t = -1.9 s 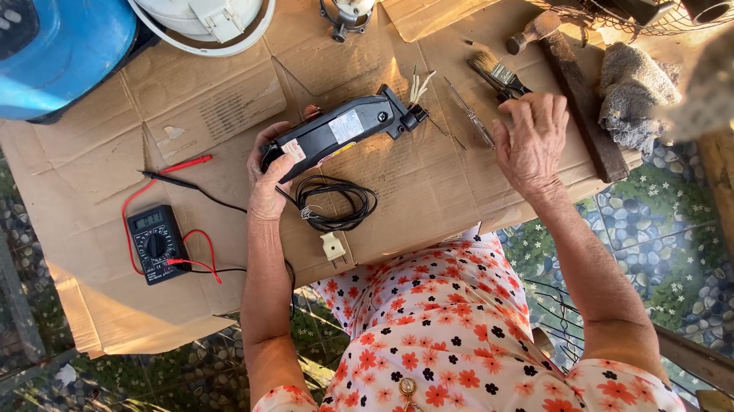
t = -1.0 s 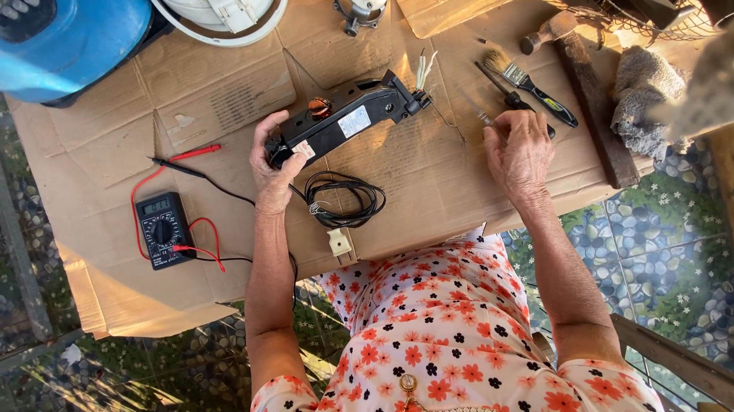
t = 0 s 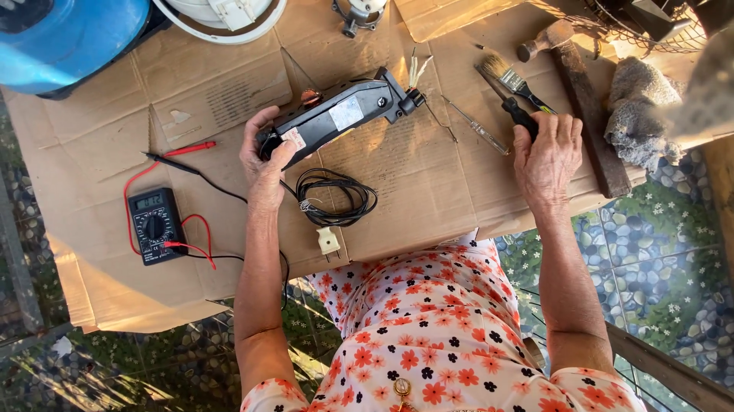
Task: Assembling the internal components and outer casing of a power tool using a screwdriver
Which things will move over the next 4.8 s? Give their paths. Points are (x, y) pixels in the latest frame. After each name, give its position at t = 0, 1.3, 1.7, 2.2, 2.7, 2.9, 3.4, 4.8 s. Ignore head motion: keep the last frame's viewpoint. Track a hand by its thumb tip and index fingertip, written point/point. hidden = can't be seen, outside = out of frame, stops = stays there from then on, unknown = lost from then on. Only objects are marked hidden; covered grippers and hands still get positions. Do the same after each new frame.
black-handled screwdriver: (510, 106) (422, 128) (410, 145) (423, 112) (381, 84) (380, 67) hidden hidden
left hand: (288, 139)/(270, 112) (307, 151)/(274, 107) (302, 147)/(273, 107) (298, 142)/(293, 121) (285, 124)/(261, 98) (341, 125)/(327, 102) (387, 119)/(356, 96) (378, 120)/(347, 90)
right hand: (518, 125)/(534, 119) (431, 136)/(439, 137) (415, 161)/(421, 149) (414, 114)/(425, 109) (340, 85)/(382, 69) (343, 52)/(354, 59) (339, 58)/(337, 74) (345, 88)/(321, 82)

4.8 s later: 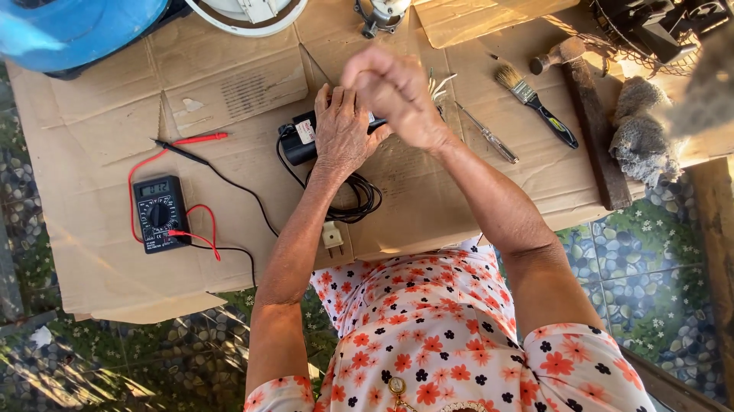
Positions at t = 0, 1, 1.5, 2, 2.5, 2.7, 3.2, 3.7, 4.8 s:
black-handled screwdriver: hidden (420, 98) (412, 85) (381, 133) (420, 99) (425, 92) (426, 93) (417, 88) (417, 107)
left hand: (391, 125)/(364, 93) (402, 129)/(363, 90) (402, 128)/(362, 91) (384, 127)/(364, 86) (403, 129)/(362, 90) (402, 128)/(363, 89) (389, 135)/(344, 85) (368, 142)/(327, 97) (321, 113)/(318, 106)
right hand: (373, 92)/(350, 84) (451, 30)/(436, 38) (439, 5)/(426, 30) (343, 162)/(333, 167) (445, 35)/(430, 45) (457, 22)/(441, 32) (458, 28)/(447, 35) (442, 16)/(431, 24) (449, 57)/(436, 64)

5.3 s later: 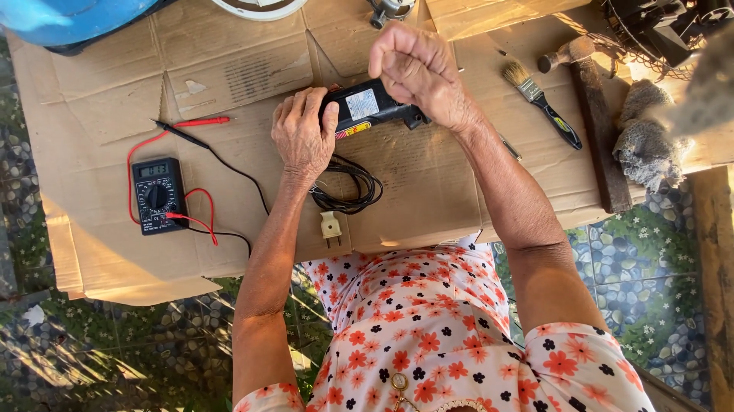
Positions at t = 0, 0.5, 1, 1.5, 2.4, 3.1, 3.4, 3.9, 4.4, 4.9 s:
black-handled screwdriver: (425, 95) (423, 92) (421, 89) hidden hidden (446, 101) (437, 94) (425, 88) (412, 81) (421, 85)
left hand: (332, 102)/(325, 92) (418, 116)/(400, 87) (415, 100)/(413, 80) (407, 123)/(365, 66) (376, 123)/(339, 83) (362, 118)/(340, 84) stops
right hand: (384, 53)/(374, 75) (381, 58)/(367, 72) (406, 83)/(413, 63) (411, 55)/(404, 59) (348, 28)/(336, 49) (509, 66)/(494, 68) (482, 45)/(463, 49) (363, 68)/(350, 88) (397, 44)/(382, 41) (368, 79)/(347, 82)

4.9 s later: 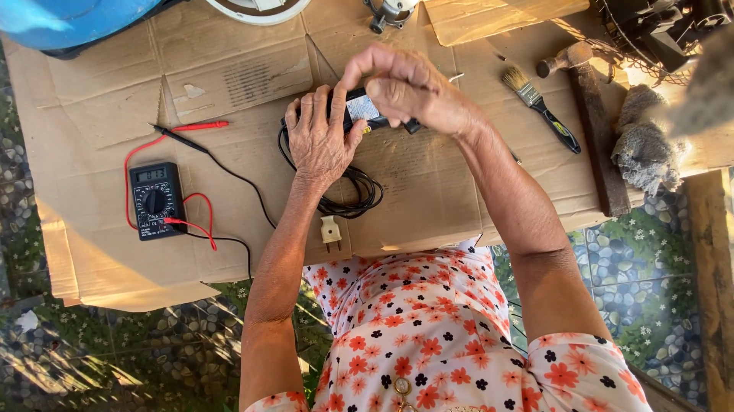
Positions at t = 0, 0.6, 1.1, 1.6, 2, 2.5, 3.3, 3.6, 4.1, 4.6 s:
black-handled screwdriver: (423, 91) (431, 93) (438, 101) (444, 96) hidden hidden (392, 145) (413, 124) (455, 82) (451, 86)
right hand: (370, 86)/(349, 88) (432, 94)/(454, 78) (437, 117)/(458, 92) (445, 110)/(459, 82) (433, 129)/(426, 125) (393, 123)/(398, 107) (350, 181)/(339, 181) (404, 93)/(360, 88) (473, 30)/(458, 19) (329, 59)/(299, 60)

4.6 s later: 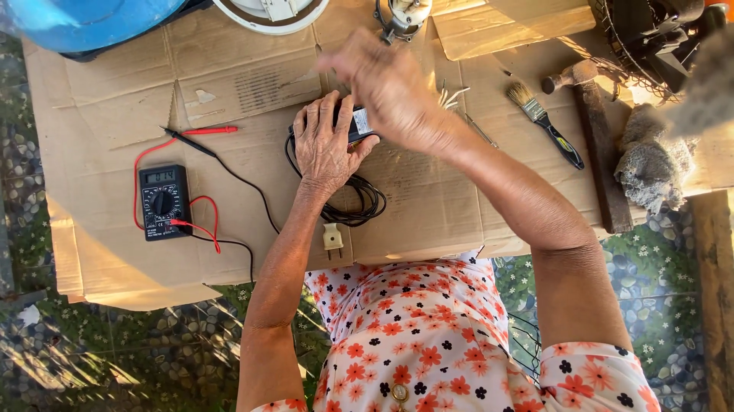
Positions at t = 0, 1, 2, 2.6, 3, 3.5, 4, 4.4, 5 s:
black-handled screwdriver: (458, 101) (450, 108) (438, 113) hidden hidden hidden (432, 125) hidden hidden
right hand: (341, 72)/(312, 72) (447, 83)/(467, 91) (432, 104)/(463, 99) (437, 118)/(452, 124) (440, 107)/(445, 99) (442, 113)/(453, 126) (468, 141)/(470, 142) (421, 114)/(443, 130) (387, 101)/(381, 119)

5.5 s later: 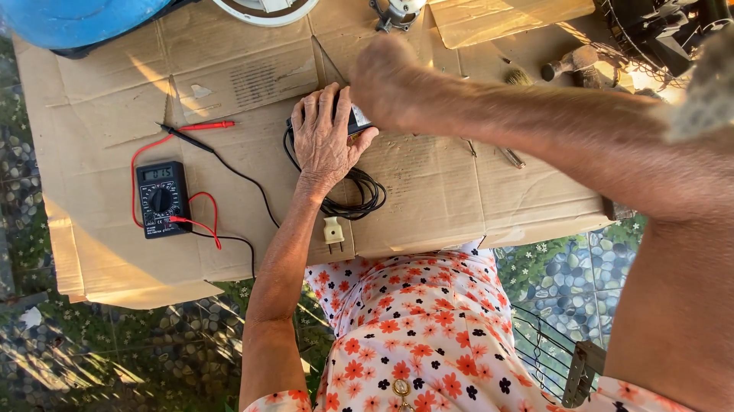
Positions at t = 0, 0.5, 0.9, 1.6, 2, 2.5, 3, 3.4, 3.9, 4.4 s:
black-handled screwdriver: hidden (443, 104) (452, 102) (434, 106) (423, 108) (448, 107) (457, 104) (455, 112) (424, 118) (446, 113)
left hand: (378, 127)/(346, 91) (378, 126)/(348, 91) (378, 126)/(349, 90) (377, 127)/(347, 90) (333, 144)/(267, 107) (328, 144)/(289, 111) (316, 127)/(287, 97) (314, 132)/(305, 98) (314, 140)/(303, 98) (309, 137)/(306, 99)
right hand: (394, 96)/(406, 108) (436, 106)/(470, 105) (447, 104)/(469, 119) (440, 112)/(463, 128) (462, 109)/(466, 117) (446, 116)/(480, 108) (457, 109)/(486, 121) (460, 118)/(481, 120) (464, 122)/(470, 139) (457, 115)/(483, 121)

